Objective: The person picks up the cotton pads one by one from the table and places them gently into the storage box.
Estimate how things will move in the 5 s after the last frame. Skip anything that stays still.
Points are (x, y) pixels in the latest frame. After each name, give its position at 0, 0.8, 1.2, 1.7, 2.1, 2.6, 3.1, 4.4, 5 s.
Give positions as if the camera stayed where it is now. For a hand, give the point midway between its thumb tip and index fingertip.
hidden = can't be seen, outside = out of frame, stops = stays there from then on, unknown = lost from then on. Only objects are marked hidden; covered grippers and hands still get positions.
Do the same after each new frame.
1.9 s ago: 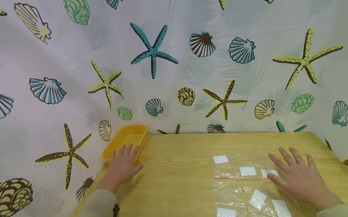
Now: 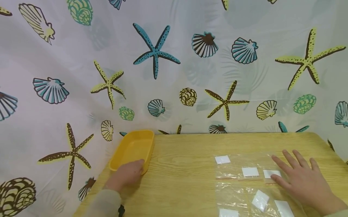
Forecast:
yellow plastic storage box: (133, 151) (147, 158) (157, 161) (169, 165) (180, 169) (192, 176) (193, 175) (194, 179) (194, 179)
left hand: (137, 163) (157, 167) (165, 176) (174, 184) (183, 192) (196, 200) (200, 201) (168, 158) (167, 159)

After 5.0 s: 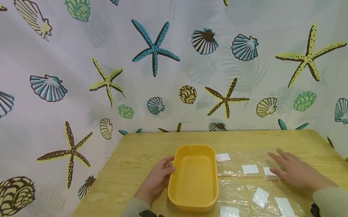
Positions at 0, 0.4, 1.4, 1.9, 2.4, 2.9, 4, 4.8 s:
cotton pad in clear bag: (267, 166) (267, 166) (267, 165) (266, 163) (266, 164) (266, 163) (258, 153) (225, 157)
right hand: (249, 156) (248, 158) (247, 160) (246, 158) (246, 159) (246, 159) (241, 152) (213, 155)

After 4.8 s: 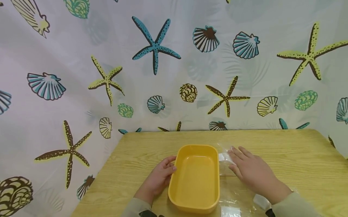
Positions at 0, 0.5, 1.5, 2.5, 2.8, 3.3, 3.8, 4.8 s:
cotton pad in clear bag: (226, 156) (208, 158) (193, 171) (197, 173) stops
right hand: (214, 154) (197, 156) (181, 159) (200, 152) (211, 149) (221, 153) (223, 158) (224, 161)

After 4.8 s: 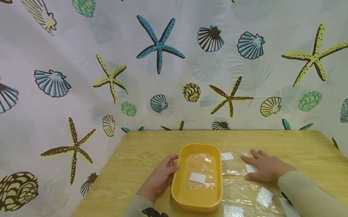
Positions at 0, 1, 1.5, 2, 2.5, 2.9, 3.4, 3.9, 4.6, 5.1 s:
cotton pad in clear bag: (250, 166) (249, 164) (249, 161) (249, 160) (246, 157) (242, 154) (233, 156) (226, 157) (210, 159) (200, 160)
right hand: (226, 160) (227, 158) (228, 156) (229, 155) (227, 152) (224, 150) (217, 152) (211, 153) (197, 155) (189, 157)

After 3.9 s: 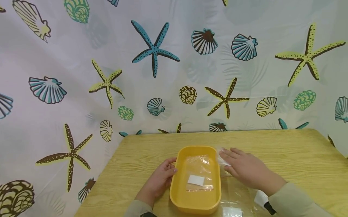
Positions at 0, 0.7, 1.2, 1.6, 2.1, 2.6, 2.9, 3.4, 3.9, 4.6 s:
cotton pad in clear bag: (222, 159) (207, 161) (198, 162) (195, 164) (195, 171) (199, 174) stops
right hand: (208, 155) (195, 157) (187, 159) (183, 158) (183, 159) (188, 156) (193, 154) (203, 152) (208, 152) (209, 154)

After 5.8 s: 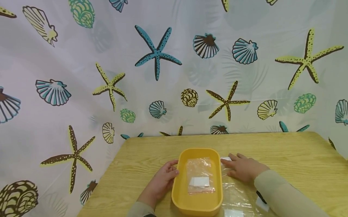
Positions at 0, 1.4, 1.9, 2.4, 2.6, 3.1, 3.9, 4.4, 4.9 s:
cotton pad in clear bag: (226, 163) (226, 158) (227, 152) (220, 153) (218, 154) (209, 159) (197, 168) (199, 173) (199, 173)
right hand: (210, 161) (215, 152) (215, 148) (209, 149) (207, 149) (198, 154) (187, 161) (190, 162) (197, 162)

